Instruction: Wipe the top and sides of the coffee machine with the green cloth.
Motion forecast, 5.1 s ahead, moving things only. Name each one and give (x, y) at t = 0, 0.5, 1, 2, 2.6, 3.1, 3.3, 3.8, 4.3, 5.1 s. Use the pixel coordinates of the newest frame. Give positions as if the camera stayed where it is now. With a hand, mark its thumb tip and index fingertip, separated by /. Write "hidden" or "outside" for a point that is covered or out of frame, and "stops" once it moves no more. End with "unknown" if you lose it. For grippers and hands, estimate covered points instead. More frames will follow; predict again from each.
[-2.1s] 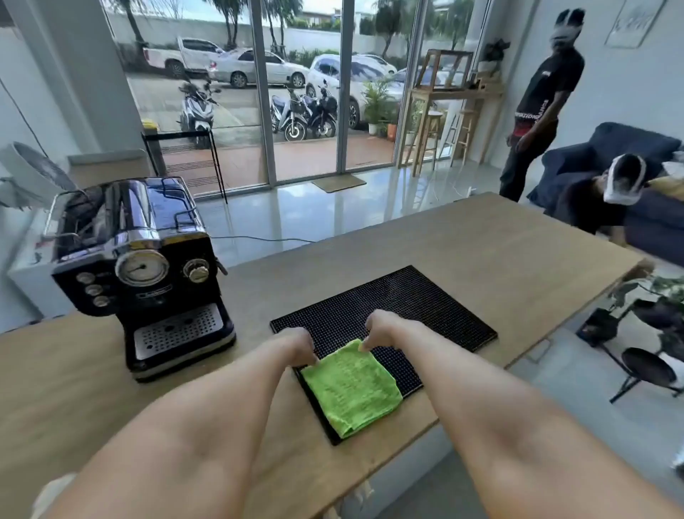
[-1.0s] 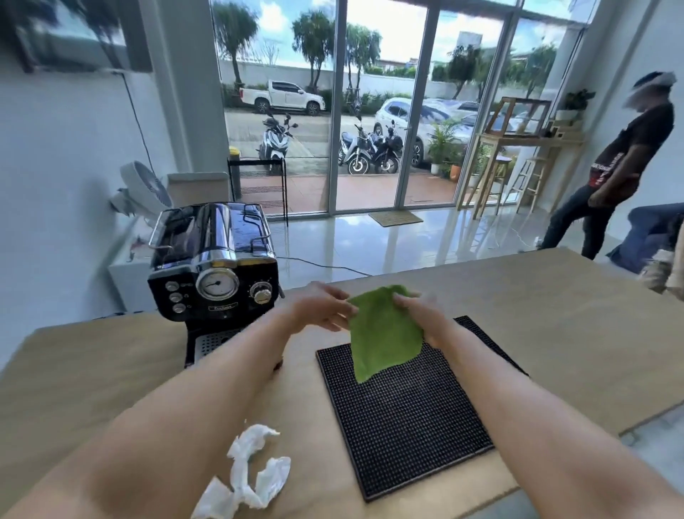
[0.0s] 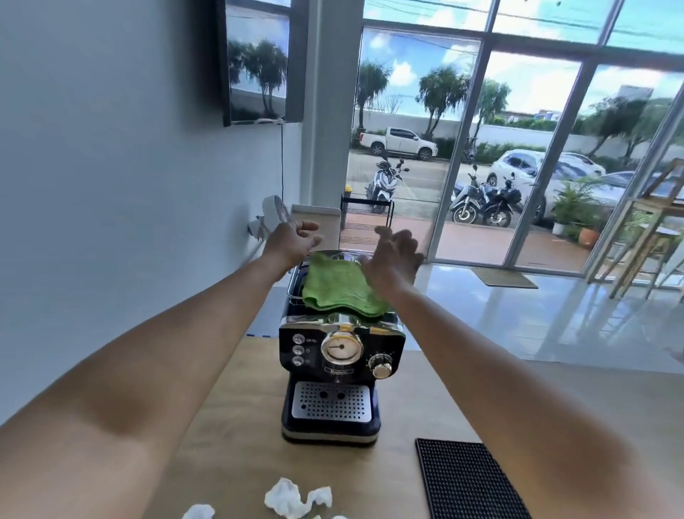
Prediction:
green cloth: (340, 286) (342, 262) (333, 277) (322, 288) (332, 311) (339, 303) (335, 307) (331, 280) (327, 288) (349, 330)
left hand: (322, 240)/(317, 231) (299, 253)/(301, 251) (296, 261)/(304, 271) (292, 262)/(298, 268) (296, 257)/(296, 263) (292, 262)/(296, 262) (292, 263)/(295, 268) stops
right hand: (361, 254)/(378, 232) (322, 266)/(341, 248) (329, 280)/(323, 267) (331, 292)/(308, 295) (318, 328)/(307, 322) (317, 322)/(318, 322) (336, 293)/(329, 290) (311, 272)/(307, 263) (307, 286)/(296, 277) (340, 318)/(327, 311)

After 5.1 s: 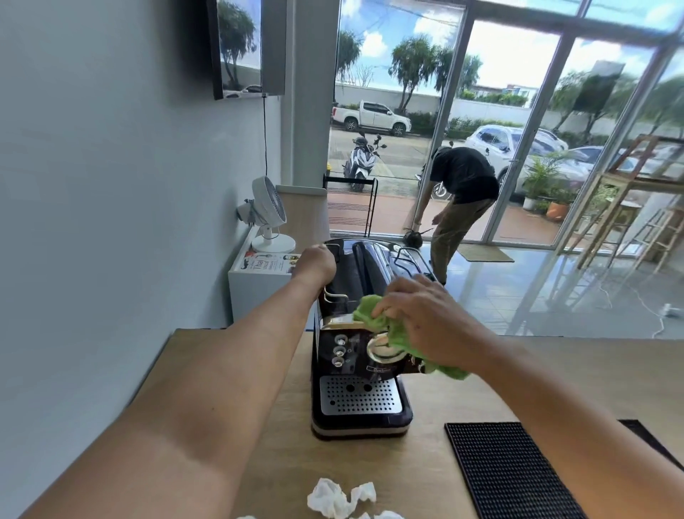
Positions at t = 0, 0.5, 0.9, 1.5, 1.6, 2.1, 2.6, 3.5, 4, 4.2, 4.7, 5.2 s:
green cloth: (401, 332) (382, 250) (344, 250) (329, 245) hidden hidden hidden (387, 282) (404, 296) (362, 325) (394, 325) (412, 314)
right hand: (389, 319)/(374, 312) (374, 224)/(367, 239) (312, 247)/(307, 250) (315, 239)/(323, 247) (329, 233)/(333, 241) (333, 235)/(337, 248) (383, 246)/(379, 253) (359, 291)/(345, 285) (406, 269)/(392, 272) (347, 305)/(332, 303) (379, 304)/(368, 313) (382, 284)/(377, 290)

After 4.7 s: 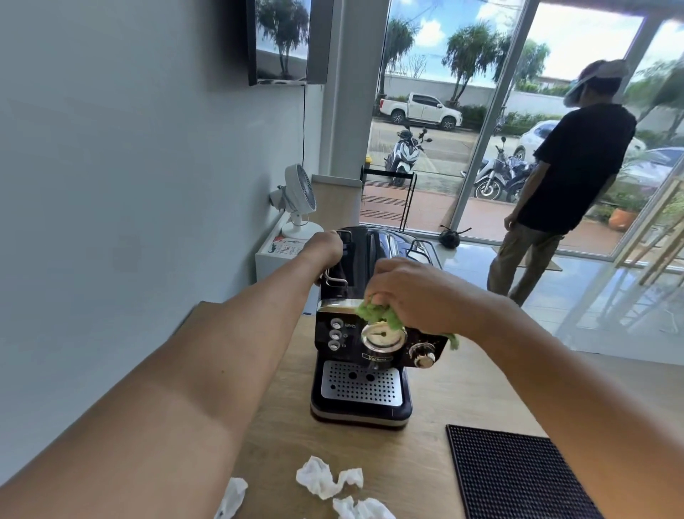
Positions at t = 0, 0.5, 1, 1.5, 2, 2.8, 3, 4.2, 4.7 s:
green cloth: (390, 316) (414, 307) (383, 296) (366, 309) (417, 320) (355, 234) (388, 232) (452, 327) (425, 255)
left hand: (328, 239)/(319, 246) (330, 237)/(332, 251) (332, 236)/(345, 257) (327, 236)/(328, 249) (334, 233)/(331, 249) (327, 235)/(332, 248) (329, 230)/(327, 243) stops
right hand: (376, 293)/(365, 301) (385, 274)/(380, 280) (339, 273)/(326, 279) (336, 302)/(321, 298) (391, 297)/(380, 306) (329, 224)/(342, 233) (374, 218)/(379, 225) (450, 294)/(429, 308) (417, 222)/(418, 196)

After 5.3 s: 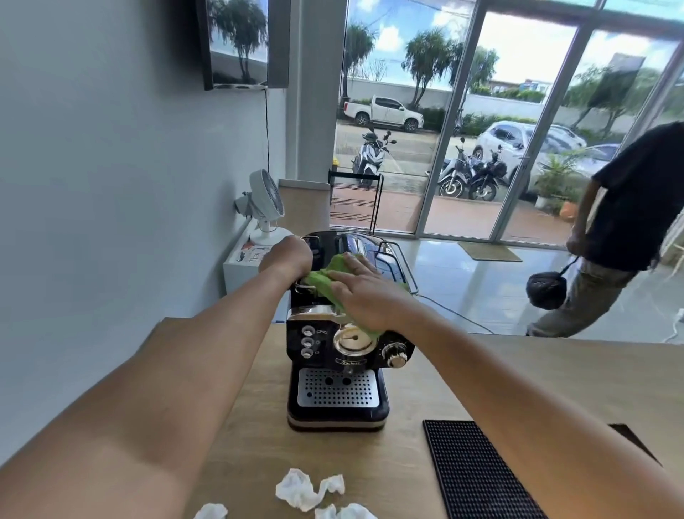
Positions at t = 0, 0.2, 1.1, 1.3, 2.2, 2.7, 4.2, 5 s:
green cloth: (342, 285) (334, 253) (375, 265) (366, 266) (359, 265) (375, 228) (349, 315) (452, 323)
left hand: (294, 255)/(301, 258) (294, 254)/(301, 258) (293, 251)/(298, 253) (294, 252)/(299, 256) (295, 252)/(300, 251) (292, 251)/(299, 255) (294, 269)/(295, 266) (293, 270)/(298, 277)
right hand: (333, 281)/(328, 265) (330, 252)/(327, 241) (343, 251)/(363, 257) (345, 270)/(371, 291) (334, 276)/(335, 280) (359, 210)/(370, 212) (366, 339)/(352, 303) (460, 310)/(449, 290)

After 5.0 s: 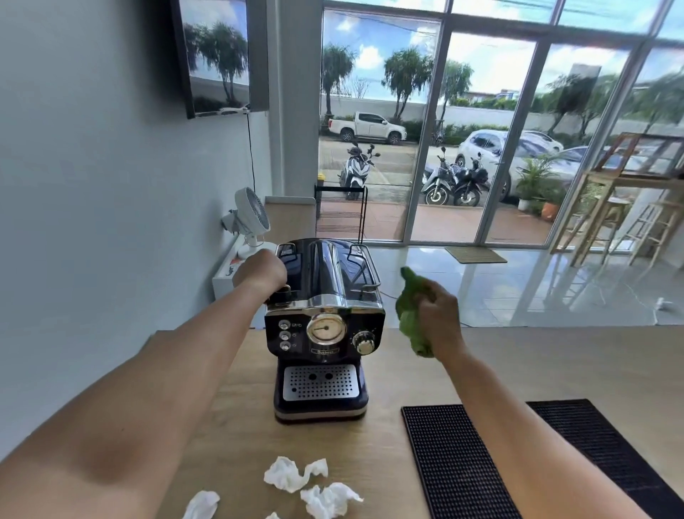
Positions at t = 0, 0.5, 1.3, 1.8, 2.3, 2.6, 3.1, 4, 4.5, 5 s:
green cloth: (413, 310) (382, 262) (378, 307) (405, 317) (400, 286) (384, 265) (386, 304) (386, 343) (386, 348) (391, 326)
left hand: (270, 273)/(275, 279) (274, 266)/(283, 269) (305, 245)/(311, 252) (325, 242)/(325, 242) (380, 254)/(365, 246) (381, 257)/(364, 254) stops
right hand: (418, 298)/(408, 281) (366, 241)/(368, 254) (363, 283)/(363, 295) (390, 292)/(382, 305) (406, 262)/(390, 270) (390, 258)/(382, 265) (386, 293)/(372, 299) (384, 329)/(370, 339) (388, 334)/(371, 342) (388, 323)/(397, 307)

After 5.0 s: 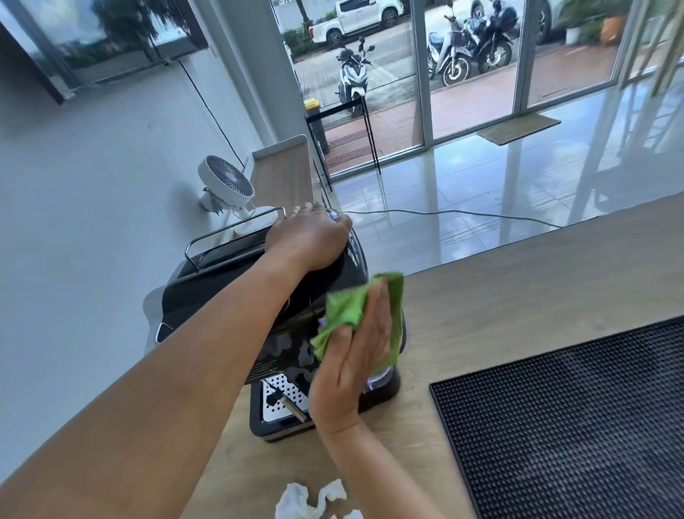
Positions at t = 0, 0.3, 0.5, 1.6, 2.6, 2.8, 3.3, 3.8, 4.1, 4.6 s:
green cloth: (361, 318) (374, 351) (369, 323) (391, 322) (375, 275) (382, 288) (369, 259) (356, 230) (363, 251) (372, 282)
right hand: (353, 317)/(368, 284) (373, 346)/(395, 319) (367, 324)/(380, 290) (406, 306)/(391, 309) (368, 252)/(348, 272) (381, 287)/(360, 312) (367, 267)/(350, 286) (346, 227)/(329, 242) (360, 286)/(347, 299) (371, 279)/(354, 298)

